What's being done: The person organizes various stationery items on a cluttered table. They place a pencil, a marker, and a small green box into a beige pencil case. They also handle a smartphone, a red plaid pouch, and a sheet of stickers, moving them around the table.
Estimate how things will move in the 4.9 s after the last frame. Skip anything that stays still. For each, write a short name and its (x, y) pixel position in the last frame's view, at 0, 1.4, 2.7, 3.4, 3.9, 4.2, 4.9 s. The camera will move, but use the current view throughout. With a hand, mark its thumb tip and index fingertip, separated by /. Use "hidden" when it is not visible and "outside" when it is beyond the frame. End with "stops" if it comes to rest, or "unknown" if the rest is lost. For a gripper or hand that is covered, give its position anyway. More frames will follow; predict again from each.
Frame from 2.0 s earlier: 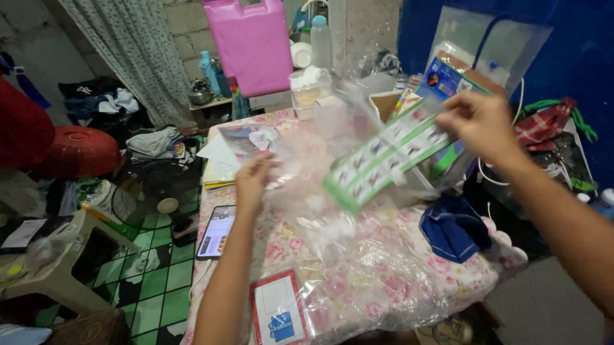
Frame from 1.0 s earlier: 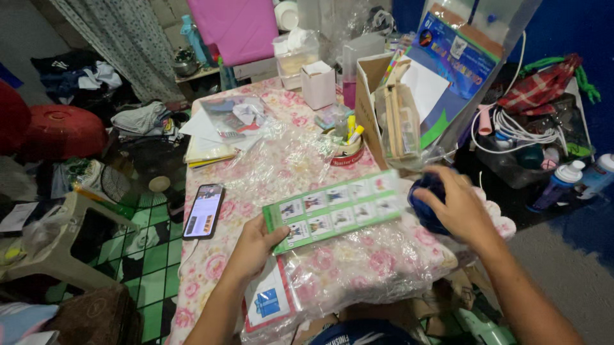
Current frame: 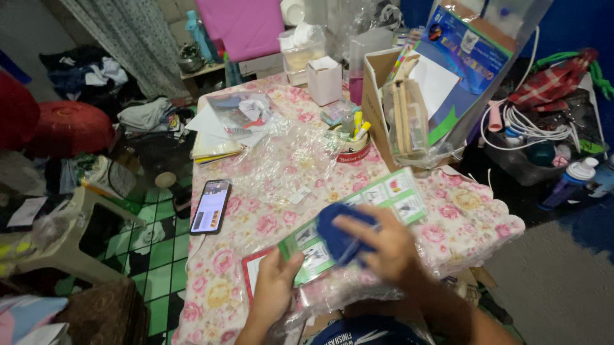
green laminated picture sheet: (369, 216) (342, 203) (528, 27) (490, 31) (462, 11) outside outside
dark blue cloth: (345, 230) (464, 182) (453, 199) stops
blue pack of colored paper: (463, 62) (463, 62) (463, 62) (463, 62) outside outside outside
left hand: (301, 256)/(307, 245) (282, 228)/(284, 217) (438, 129)/(419, 91) (439, 114)/(404, 77) (432, 114)/(394, 82) (429, 117)/(407, 75) (437, 67)/(457, 41)
right hand: (361, 250)/(341, 216) (470, 197)/(474, 168) (492, 99)/(502, 61) (455, 99)/(470, 62) (456, 86)/(452, 53) (563, 22)/outside (607, 28)/outside

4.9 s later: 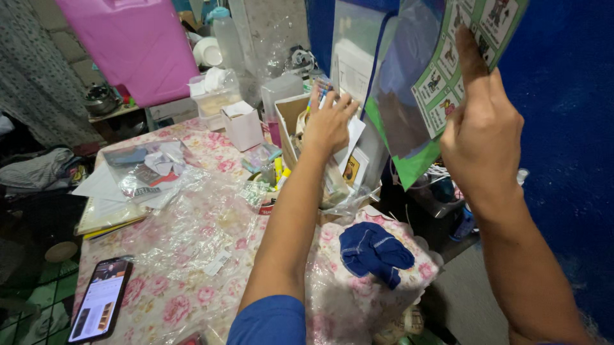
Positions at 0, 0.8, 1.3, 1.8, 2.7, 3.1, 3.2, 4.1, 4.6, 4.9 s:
green laminated picture sheet: (462, 53) (363, 67) (346, 68) (349, 85) (331, 121) stops
clear plastic bag with white label: (190, 225) (190, 225) (190, 225) (190, 225) (190, 225) (190, 225) (190, 225) (197, 169) (205, 213) (205, 213)
blue pack of colored paper: (403, 91) (342, 67) (326, 73) (363, 85) (348, 128) stops
large clear plastic bag: (331, 307) (331, 307) (331, 307) (331, 307) (283, 327) (281, 335) (279, 332) (266, 344) (277, 323) (264, 320)
stack of red-bordered flashcards: (190, 340) (190, 340) (190, 340) (190, 340) outside outside outside outside outside outside
left hand: (343, 123)/(357, 99) (341, 132)/(345, 111) (337, 146)/(343, 108) (311, 154)/(317, 119) outside outside outside outside outside outside
right hand: (463, 106)/(466, 38) (375, 121)/(365, 79) (366, 128)/(354, 95) (350, 146)/(354, 112) (319, 288)/(319, 286) (297, 247)/(292, 231) (268, 248)/(262, 225) (213, 192)/(223, 168) (295, 277)/(309, 256) (308, 296)/(320, 278)

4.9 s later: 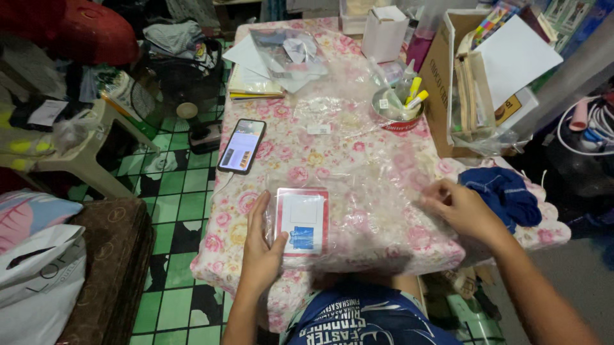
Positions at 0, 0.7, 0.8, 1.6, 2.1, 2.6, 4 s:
large clear plastic bag: (360, 213) (373, 201) (369, 197) (351, 210) (337, 215) (344, 203) (353, 213)
stack of red-bordered flashcards: (301, 222) (294, 211) (293, 208) (288, 212) (293, 223) (307, 208) (373, 189)
left hand: (284, 235)/(266, 194) (283, 233)/(273, 201) (283, 229)/(272, 206) (300, 238)/(283, 205) (300, 236)/(292, 214) (306, 218)/(288, 184) (283, 165)/(291, 166)
right hand: (423, 201)/(438, 192) (461, 189)/(473, 186) (465, 188)/(473, 188) (379, 219)/(362, 214) (336, 233)/(317, 191) (321, 222)/(314, 180) (392, 184)/(397, 159)

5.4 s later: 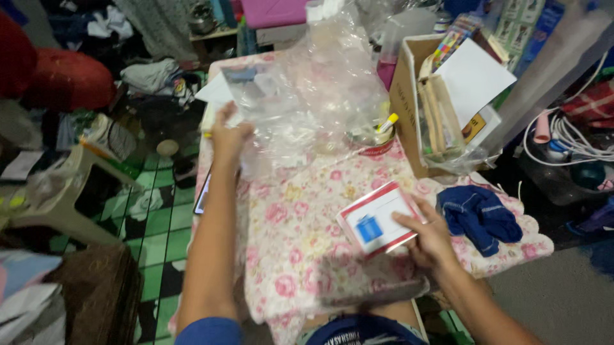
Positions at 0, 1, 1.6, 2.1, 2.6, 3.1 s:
large clear plastic bag: (307, 101) (264, 73) (271, 70) (277, 62) stops
stack of red-bordered flashcards: (381, 219) (366, 227) (373, 223) stops
small plastic bag of cards: (462, 161) (462, 161) (459, 160) (491, 146) (513, 152) (444, 218)
left hand: (249, 126)/(233, 103) (226, 93)/(215, 81) (248, 98)/(224, 83) (281, 94)/(257, 68) (403, 159)/(416, 130) (426, 194)/(430, 147)
right hand: (395, 215)/(400, 194) (378, 223)/(391, 193) (473, 160)/(474, 129) (513, 125)/(513, 127) (563, 136)/(549, 136) (480, 191)/(456, 191)

